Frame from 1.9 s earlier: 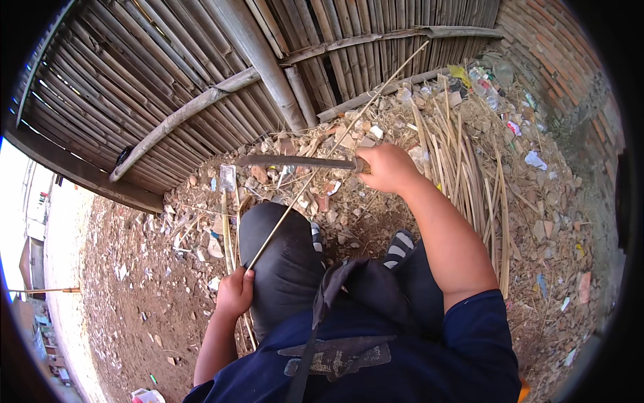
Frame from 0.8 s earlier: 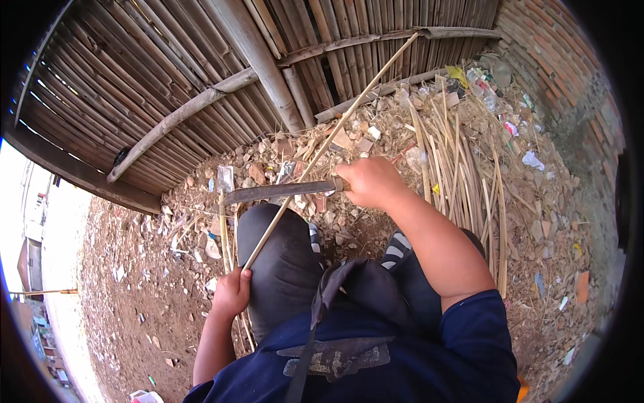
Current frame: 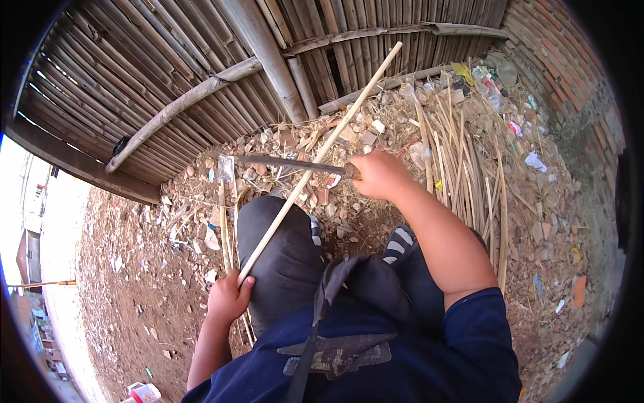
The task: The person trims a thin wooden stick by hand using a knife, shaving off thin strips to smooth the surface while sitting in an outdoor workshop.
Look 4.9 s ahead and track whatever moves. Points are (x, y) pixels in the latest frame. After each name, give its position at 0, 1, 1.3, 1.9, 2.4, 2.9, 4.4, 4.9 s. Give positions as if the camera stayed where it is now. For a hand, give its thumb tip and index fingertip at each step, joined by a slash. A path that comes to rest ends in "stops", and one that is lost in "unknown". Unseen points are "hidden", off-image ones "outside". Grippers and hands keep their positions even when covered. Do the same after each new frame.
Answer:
long-bladed knife: (307, 166) (301, 179) (343, 116) (345, 111) (372, 92) (301, 169) (303, 169) (296, 175)
thin bamboo stick: (317, 161) (325, 158) (324, 159) (323, 150) (324, 148) (315, 145) (322, 159) (316, 159)
left hand: (251, 279)/(238, 285) (247, 273)/(236, 279) (242, 270)/(232, 276) (243, 270)/(232, 275) (243, 268)/(232, 273) (244, 272)/(231, 279) (249, 276)/(241, 289) (251, 275)/(242, 285)
right hand: (360, 180)/(358, 172) (357, 179)/(357, 174) (372, 156)/(373, 146) (374, 152)/(376, 146) (386, 137)/(391, 133) (357, 180)/(358, 169) (345, 192)/(347, 182) (346, 192)/(346, 183)

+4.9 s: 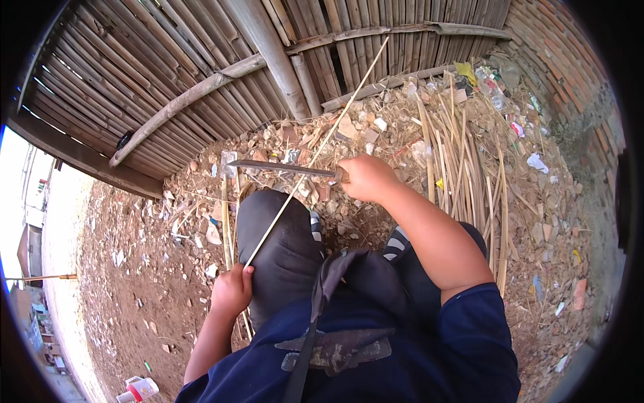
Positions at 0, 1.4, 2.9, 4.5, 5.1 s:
long-bladed knife: (297, 169) (327, 143) (383, 91) hidden (481, 253)
thin bamboo stick: (317, 154) (326, 146) (167, 231) (278, 272) hidden
left hand: (250, 268)/(242, 278) (248, 265)/(242, 274) (215, 318)/(213, 325) (236, 290)/(238, 295) (245, 297)/(243, 299)
right hand: (346, 187)/(347, 178) (358, 169)/(357, 165) (396, 138)/(404, 131) (457, 278)/(464, 279) (465, 287)/(470, 282)

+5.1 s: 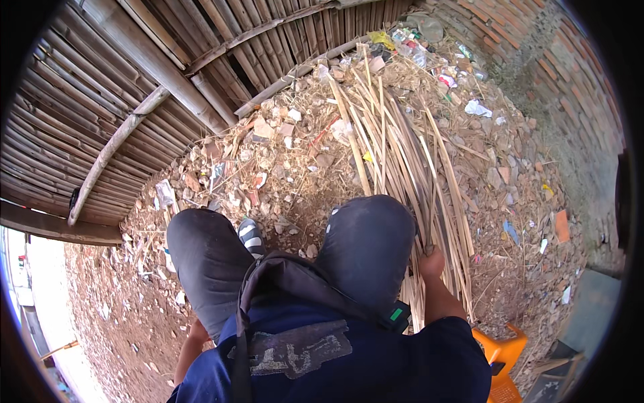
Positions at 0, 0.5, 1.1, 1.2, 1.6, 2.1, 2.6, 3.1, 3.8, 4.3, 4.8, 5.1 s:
long-bladed knife: (433, 217) (446, 203) (464, 166) (470, 159) (416, 115) (318, 125) (221, 152) (204, 178) (216, 155) (214, 162) (205, 170) (220, 152)
thin bamboo stick: hidden hidden (169, 270) (148, 273) stops
thin bamboo stick: hidden hidden (443, 163) (444, 156) (296, 122) (217, 220) (217, 177) (215, 182) (217, 175) (221, 182) (225, 181) (229, 186)
left hand: (214, 315)/(214, 317) (217, 312)/(218, 313) (206, 312)/(210, 312) (197, 303)/(199, 304) (161, 225)/(142, 210) (167, 233)/(162, 217) (189, 293)/(193, 301) (190, 296)/(193, 306) (192, 290)/(193, 300) (189, 294)/(198, 311) (197, 293)/(194, 303) (195, 292)/(192, 302)
right hand: (425, 254)/(429, 248) (444, 244)/(448, 239) (457, 212)/(460, 209) (459, 205)/(462, 201) (432, 194)/(436, 184) (378, 182)/(381, 168) (282, 163)/(295, 145) (249, 182)/(251, 166) (256, 173)/(257, 165) (267, 165)/(261, 156) (257, 177)/(255, 169) (265, 165)/(262, 154)

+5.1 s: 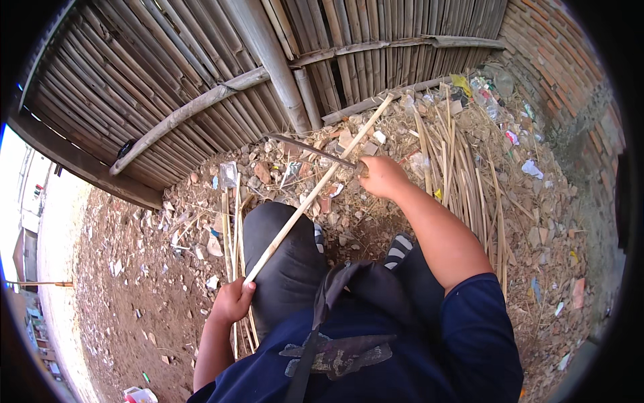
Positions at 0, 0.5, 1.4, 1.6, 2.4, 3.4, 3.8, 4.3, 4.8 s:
long-bladed knife: (320, 153) (298, 186) (304, 166) (308, 165) (292, 194) (290, 189) (299, 170) (296, 191) (326, 157)
right hand: (362, 179)/(360, 168) (356, 196)/(351, 185) (357, 188)/(354, 179) (358, 188)/(355, 180) (350, 198)/(347, 190) (344, 202)/(345, 194) (352, 193)/(349, 182) (349, 197)/(345, 184) (357, 185)/(355, 176)

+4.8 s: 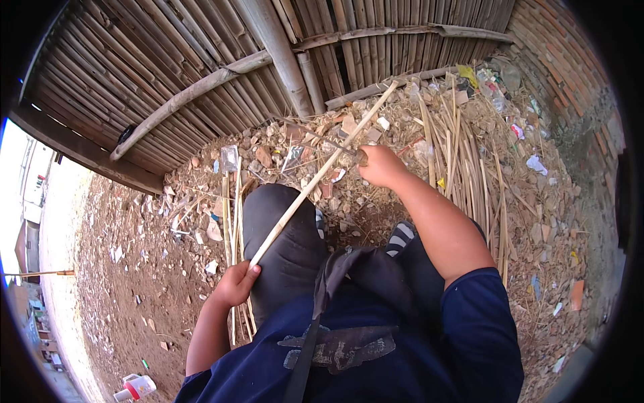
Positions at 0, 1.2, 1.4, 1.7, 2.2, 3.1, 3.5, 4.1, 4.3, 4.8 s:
long-bladed knife: (327, 140) (293, 168) (336, 132) (295, 176) (300, 158) (312, 155) (322, 137) (290, 177) (332, 126) (310, 153)
right hand: (358, 169)/(356, 161) (358, 170)/(356, 162) (371, 162)/(369, 151) (359, 171)/(355, 161) (361, 170)/(359, 163) (365, 175)/(363, 164) (361, 171)/(361, 163) (351, 181)/(348, 172) (363, 164)/(360, 156) (360, 176)/(357, 166)

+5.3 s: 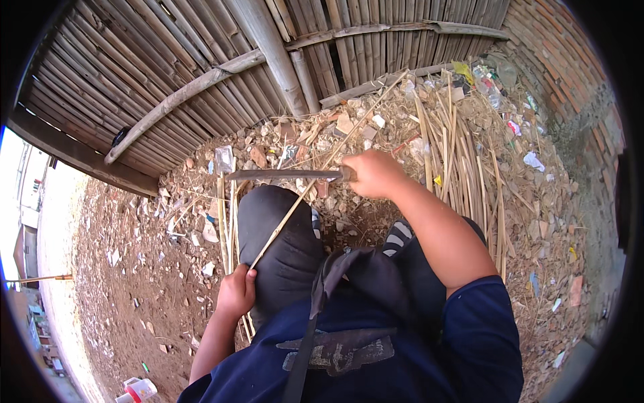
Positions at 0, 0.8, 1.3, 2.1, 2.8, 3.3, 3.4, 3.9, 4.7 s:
long-bladed knife: (296, 174) (309, 157) (297, 171) (298, 161) (311, 143) (320, 135) (295, 170) (295, 177) (340, 114)
right hand: (357, 178)/(357, 170) (366, 176)/(361, 169) (358, 182)/(356, 172) (359, 174)/(357, 165) (363, 169)/(361, 156) (363, 166)/(367, 158) (357, 178)/(358, 169) (358, 180)/(359, 175) (375, 155)/(377, 152)

